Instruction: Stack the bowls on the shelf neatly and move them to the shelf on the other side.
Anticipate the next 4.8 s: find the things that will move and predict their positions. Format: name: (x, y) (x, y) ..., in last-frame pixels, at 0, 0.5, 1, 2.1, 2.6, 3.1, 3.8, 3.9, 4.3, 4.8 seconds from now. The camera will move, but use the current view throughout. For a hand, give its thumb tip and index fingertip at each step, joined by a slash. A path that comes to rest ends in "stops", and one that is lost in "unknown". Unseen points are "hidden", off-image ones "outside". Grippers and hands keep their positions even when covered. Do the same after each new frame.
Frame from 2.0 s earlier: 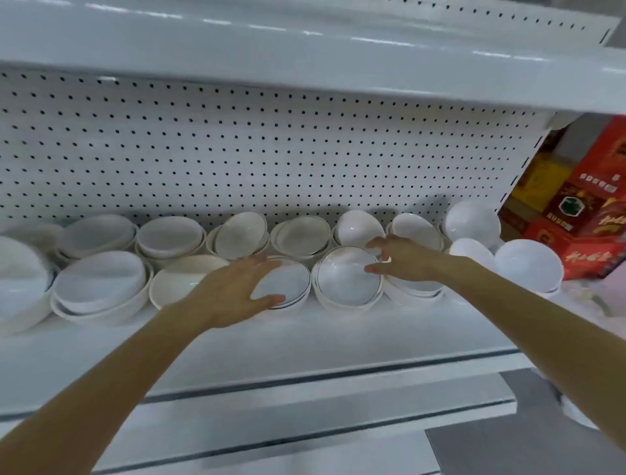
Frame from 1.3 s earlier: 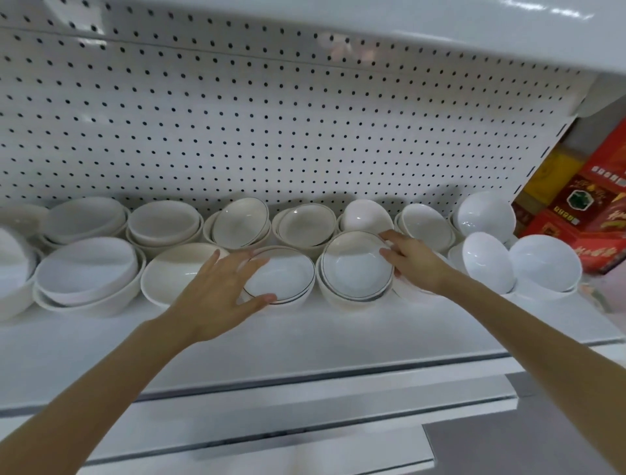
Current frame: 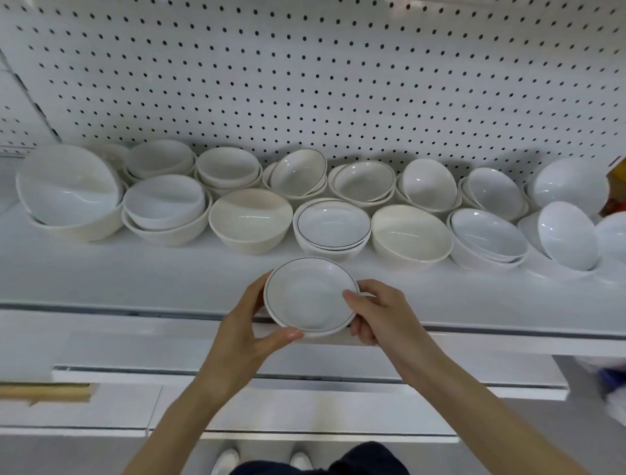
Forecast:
small white bowl with dark rim line: (311, 296) (278, 288) (279, 281) (278, 279) (278, 279) (273, 297) stops
small white bowl with dark rim line: (333, 224) (333, 224) (333, 224) (329, 226) (328, 224) (284, 231) (272, 244) (273, 248) (275, 257) (283, 262)
left hand: (311, 336)/(284, 271) (274, 324)/(251, 265) (267, 318)/(252, 261) (260, 285)/(255, 255) (256, 266)/(257, 254) (211, 221)/(226, 197) (251, 229)/(239, 210) (254, 237)/(241, 217) (250, 258)/(238, 226) (255, 262)/(246, 234)
right hand: (345, 291)/(338, 295) (309, 285)/(305, 290) (312, 285)/(314, 280) (329, 250)/(334, 243) (333, 218)/(330, 216) (298, 225)/(291, 216) (280, 237)/(282, 210) (276, 241)/(287, 209) (269, 276)/(300, 218) (278, 297)/(304, 234)

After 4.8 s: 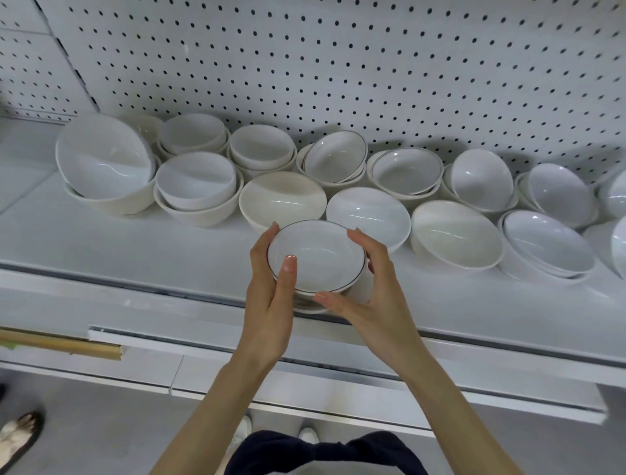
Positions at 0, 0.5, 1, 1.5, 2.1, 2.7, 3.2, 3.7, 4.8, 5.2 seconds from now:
small white bowl with dark rim line: (316, 258) (308, 264) (307, 265) (307, 265) (309, 270) (307, 306) stops
small white bowl with dark rim line: (335, 157) (335, 157) (335, 157) (335, 157) (335, 157) (335, 157) (335, 156) (349, 132) (302, 257) (294, 262)
left hand: (286, 256)/(279, 223) (278, 262)/(269, 229) (280, 266)/(269, 230) (282, 264)/(270, 231) (270, 253)/(276, 234) (263, 258)/(274, 234) (264, 256)/(277, 233) (263, 247)/(280, 228) (265, 234)/(287, 220) (269, 245)/(284, 227)
right hand: (310, 298)/(342, 230) (305, 309)/(332, 240) (305, 306)/(330, 242) (306, 315)/(335, 244) (337, 262)/(358, 208) (360, 147)/(367, 147) (360, 157)/(360, 159) (386, 142)/(377, 149) (350, 261)/(349, 228) (343, 262)/(345, 231)

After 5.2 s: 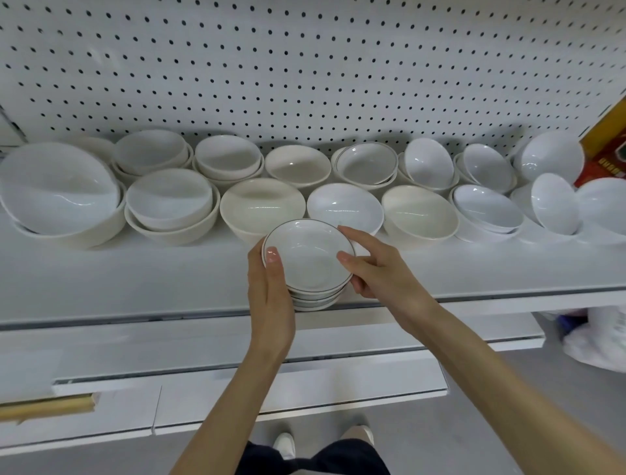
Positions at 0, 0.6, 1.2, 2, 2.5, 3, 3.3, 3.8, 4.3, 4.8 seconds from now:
small white bowl with dark rim line: (367, 164) (367, 164) (367, 164) (368, 159) (371, 138) (341, 182) (321, 225) (308, 243) stops
left hand: (270, 248)/(277, 230) (276, 241)/(278, 232) (283, 236)/(288, 225) (279, 236)/(290, 226) (260, 231)/(285, 221) (261, 235)/(273, 217) (263, 231)/(283, 215) (260, 231)/(284, 218) stops
right hand: (338, 252)/(333, 224) (384, 198)/(380, 187) (384, 160)/(395, 151) (390, 162)/(388, 152) (399, 143)/(398, 126) (377, 190)/(368, 169) (362, 227)/(354, 206) (347, 242)/(338, 223) (348, 239)/(336, 223) (349, 237)/(336, 220)

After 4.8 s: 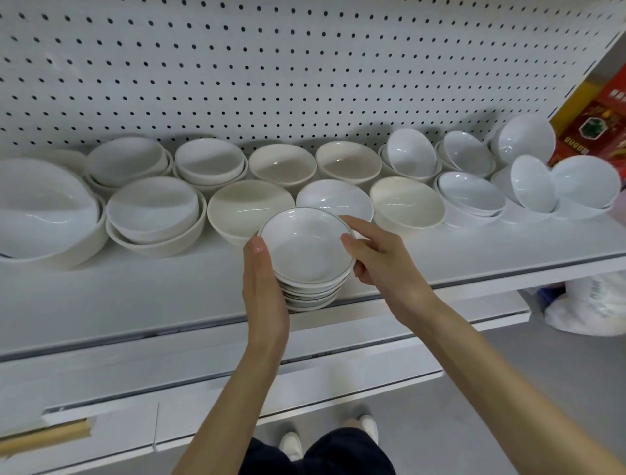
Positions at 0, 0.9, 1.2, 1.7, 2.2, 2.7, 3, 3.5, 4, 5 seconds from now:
small white bowl with dark rim line: (310, 308) (305, 308) (337, 331) outside outside outside outside outside outside outside
small white bowl with dark rim line: (310, 299) (306, 301) (339, 326) outside outside outside outside outside outside outside
small white bowl with dark rim line: (309, 291) (306, 294) (343, 321) outside outside outside outside outside outside outside
small white bowl with dark rim line: (305, 248) (305, 247) (350, 272) outside outside outside outside outside outside outside
left hand: (258, 237)/(270, 220) (275, 251)/(269, 231) (316, 278)/(297, 249) outside/(593, 303) outside outside outside outside outside outside
right hand: (343, 233)/(329, 218) (322, 254)/(327, 238) (357, 279)/(365, 255) outside outside outside outside outside outside outside

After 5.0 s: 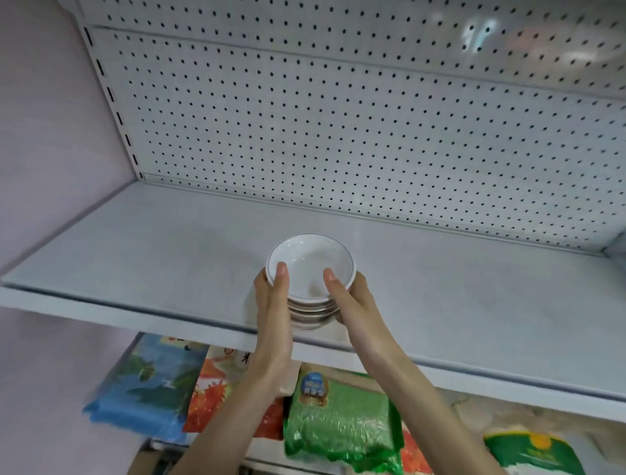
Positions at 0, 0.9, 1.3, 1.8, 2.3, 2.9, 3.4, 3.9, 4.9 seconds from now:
small white bowl with dark rim line: (311, 322) (301, 288) (303, 267) (306, 222) (307, 220) (272, 273) hidden hidden hidden
small white bowl with dark rim line: (311, 313) (303, 282) (305, 260) (308, 213) (309, 212) (274, 261) hidden hidden hidden
small white bowl with dark rim line: (311, 307) (304, 276) (307, 254) (311, 207) (311, 205) (276, 249) hidden hidden hidden
small white bowl with dark rim line: (310, 268) (307, 246) (308, 228) (313, 189) (312, 186) (278, 231) hidden hidden hidden
left hand: (285, 263)/(282, 256) (259, 254)/(266, 238) (256, 266)/(248, 245) (262, 270)/(248, 255) (264, 272)/(248, 260) outside unknown
right hand: (326, 270)/(332, 261) (290, 306)/(322, 251) (291, 277)/(324, 237) (297, 231)/(324, 202) (299, 227)/(339, 201) (42, 372)/(52, 291) unknown

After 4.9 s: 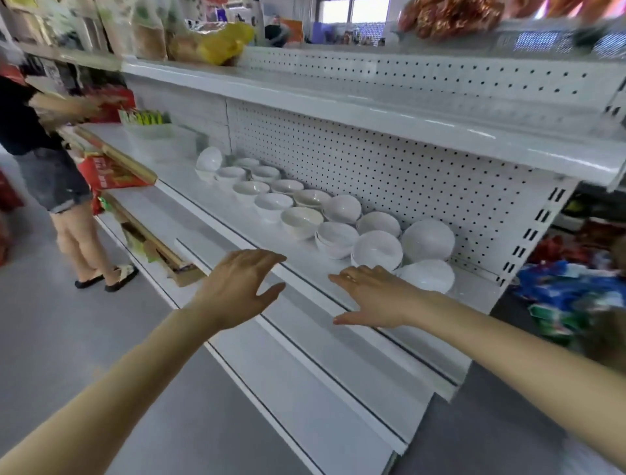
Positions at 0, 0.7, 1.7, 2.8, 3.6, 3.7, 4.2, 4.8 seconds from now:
plain white bowl: (337, 235) (337, 235) (337, 235) (337, 235) (336, 233) (334, 234) (300, 202) (288, 234)
left hand: (283, 286)/(279, 263) (278, 215)/(280, 207) (292, 212)/(311, 210) (286, 211)/(312, 212) (285, 215)/(309, 214) (285, 213)/(308, 212) (284, 183)/(307, 193) (273, 219)/(296, 219)
right hand: (331, 316)/(328, 269) (318, 245)/(329, 221) (315, 235)/(344, 213) (317, 234)/(339, 217) (320, 235)/(324, 240) (322, 229)/(324, 234) (289, 192)/(288, 187) (269, 214)/(303, 229)

